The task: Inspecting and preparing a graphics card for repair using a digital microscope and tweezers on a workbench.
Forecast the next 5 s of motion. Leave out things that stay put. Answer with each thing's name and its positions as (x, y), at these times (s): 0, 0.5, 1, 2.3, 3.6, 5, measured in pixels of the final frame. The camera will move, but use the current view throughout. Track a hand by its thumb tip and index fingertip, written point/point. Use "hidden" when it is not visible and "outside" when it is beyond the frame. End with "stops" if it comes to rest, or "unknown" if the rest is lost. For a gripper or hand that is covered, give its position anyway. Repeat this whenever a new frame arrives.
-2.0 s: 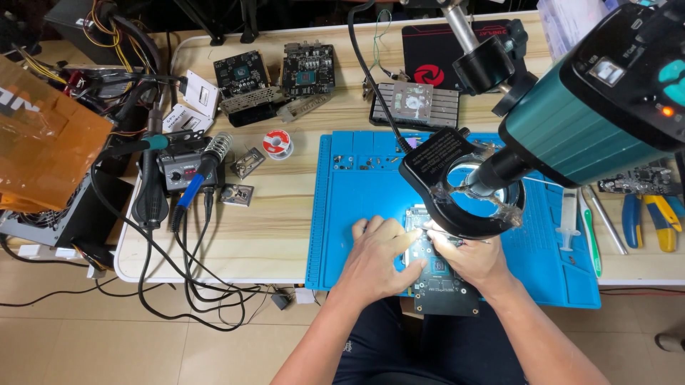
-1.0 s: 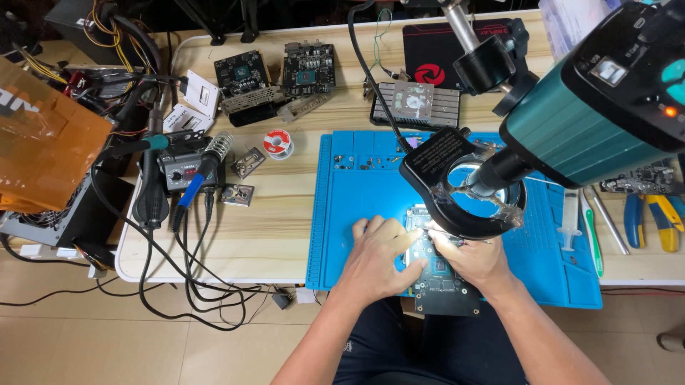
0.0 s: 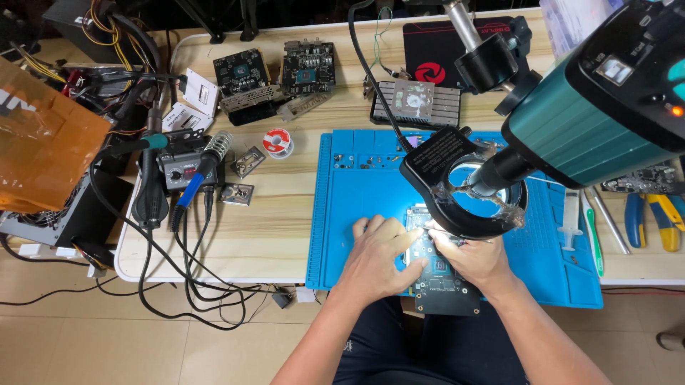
teal digital microscope with ring light: (567, 125) (567, 125) (567, 125) (567, 125) (567, 125) (495, 145)
bare black graphics card: (442, 262) (442, 262) (443, 262) (441, 263) (462, 276) (462, 276)
metal tweezers: (460, 241) (460, 241) (461, 240) (509, 230) (496, 223) (500, 216)
left hand: (422, 262)/(412, 249) (422, 262)/(411, 248) (422, 262)/(415, 245) (415, 253)/(416, 237) (500, 209)/(476, 146) (511, 165)/(518, 144)
right hand: (420, 218)/(434, 221) (420, 217)/(434, 222) (421, 217)/(433, 221) (487, 206)/(501, 200) (505, 216)/(501, 205) (507, 214)/(497, 200)

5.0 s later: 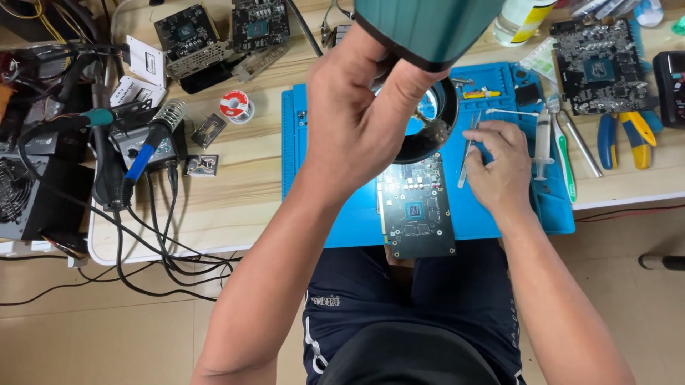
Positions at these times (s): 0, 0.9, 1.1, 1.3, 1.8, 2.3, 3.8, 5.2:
teal digital microscope with ring light: (417, 45) (409, 63) (406, 59) (407, 60) (409, 76) (424, 90) (424, 75) (436, 80)
left hand: (429, 61)/(440, 39) (418, 88)/(425, 84) (420, 85)/(426, 78) (420, 78)/(428, 74) (417, 93)/(430, 90) (426, 107)/(438, 97) (418, 104)/(433, 89) (364, 35)/(400, 47)
right hand: (475, 147)/(465, 134) (473, 147)/(463, 134) (474, 147)/(464, 134) (471, 145)/(464, 133) (471, 143)/(464, 131) (471, 144)/(464, 133) (481, 140)/(475, 122) (392, 110)/(410, 93)

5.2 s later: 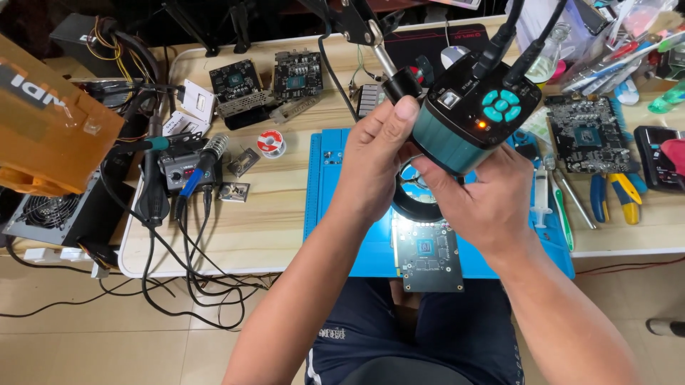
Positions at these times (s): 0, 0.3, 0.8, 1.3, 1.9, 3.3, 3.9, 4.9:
left hand: (408, 107)/(432, 115) (410, 105)/(432, 114) (412, 106)/(432, 118) (411, 106)/(430, 114) (414, 107)/(435, 94) (411, 97)/(434, 103) (399, 99)/(414, 120) (386, 282)/(377, 263)
right hand: (420, 161)/(435, 149) (421, 161)/(434, 146) (423, 159)/(436, 142) (422, 162)/(435, 147) (422, 162)/(436, 146) (419, 162)/(434, 147) (418, 162)/(433, 144) (470, 293)/(479, 272)

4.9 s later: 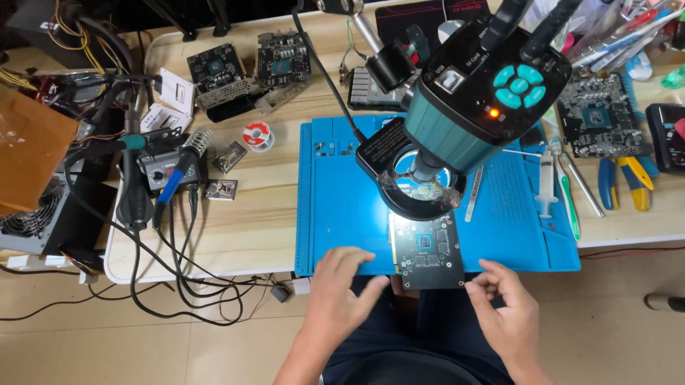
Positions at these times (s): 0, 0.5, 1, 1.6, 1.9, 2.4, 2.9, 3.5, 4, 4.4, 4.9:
left hand: (384, 279)/(373, 258) (387, 268)/(378, 250) (343, 204)/(342, 191) (417, 300)/(396, 249) (424, 313)/(398, 248) (422, 313)/(398, 252) (417, 302)/(397, 253) (413, 295)/(397, 255) (414, 295)/(396, 253) (414, 294)/(397, 253) (417, 298)/(397, 252)
right hand: (472, 285)/(481, 263) (455, 295)/(475, 248) (460, 289)/(474, 246) (464, 281)/(470, 246) (464, 281)/(466, 246) (463, 281)/(463, 249) (462, 282)/(462, 248) (461, 282)/(460, 248) (462, 281)/(460, 247) (475, 277)/(472, 250) (474, 206)/(473, 182)

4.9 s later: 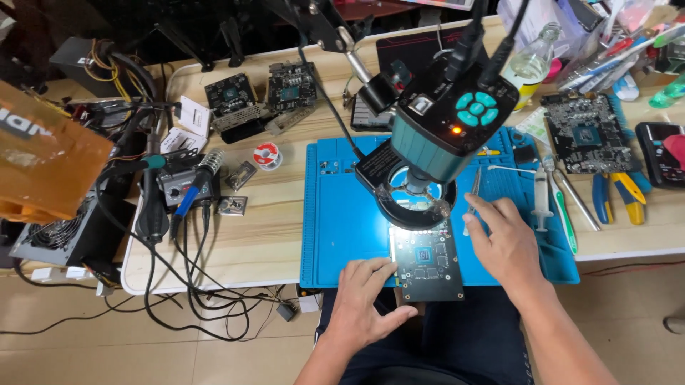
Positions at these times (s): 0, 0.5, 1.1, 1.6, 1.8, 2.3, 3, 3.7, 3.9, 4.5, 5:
metal tweezers: (473, 197) (481, 197) (488, 198) (434, 299) (452, 307) (469, 299) (462, 196) hidden hidden hidden hidden
left hand: (416, 309)/(397, 264) (410, 302)/(396, 267) (401, 291)/(390, 264) (402, 301)/(408, 287) (416, 307)/(420, 301) (419, 305)/(424, 297) (400, 247)/(380, 208) (413, 253)/(389, 215) stops
right hand: (470, 220)/(469, 198) (468, 218)/(474, 207) (499, 218)/(500, 204) (473, 311)/(467, 301) (488, 307)/(489, 295) (435, 305)/(428, 297) (424, 202)/(428, 208) (419, 206)/(425, 212) stops

